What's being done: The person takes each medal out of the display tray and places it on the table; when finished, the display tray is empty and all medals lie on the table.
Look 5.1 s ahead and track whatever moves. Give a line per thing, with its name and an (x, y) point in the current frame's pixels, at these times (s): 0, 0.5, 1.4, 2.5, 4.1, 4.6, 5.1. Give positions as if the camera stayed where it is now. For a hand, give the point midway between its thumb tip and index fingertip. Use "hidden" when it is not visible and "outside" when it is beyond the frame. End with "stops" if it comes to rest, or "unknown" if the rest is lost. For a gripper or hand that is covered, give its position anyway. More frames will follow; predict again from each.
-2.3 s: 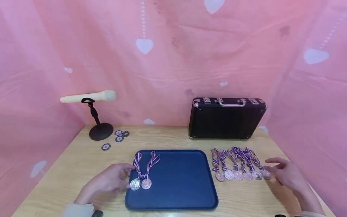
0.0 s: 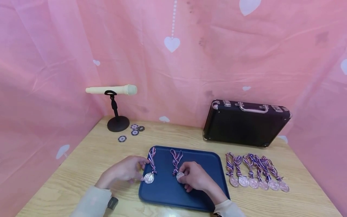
bronze medal with striped ribbon: (178, 172) (183, 169) (211, 157) hidden (293, 182) stops
right hand: (184, 179) (189, 173) (215, 159) unknown

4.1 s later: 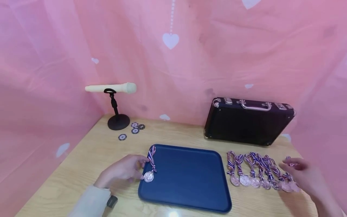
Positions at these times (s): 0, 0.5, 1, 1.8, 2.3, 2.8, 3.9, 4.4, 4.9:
silver medal with striped ribbon: (151, 172) (151, 172) (151, 172) (163, 168) (173, 167) (182, 163) (254, 151) (310, 157) (304, 178)

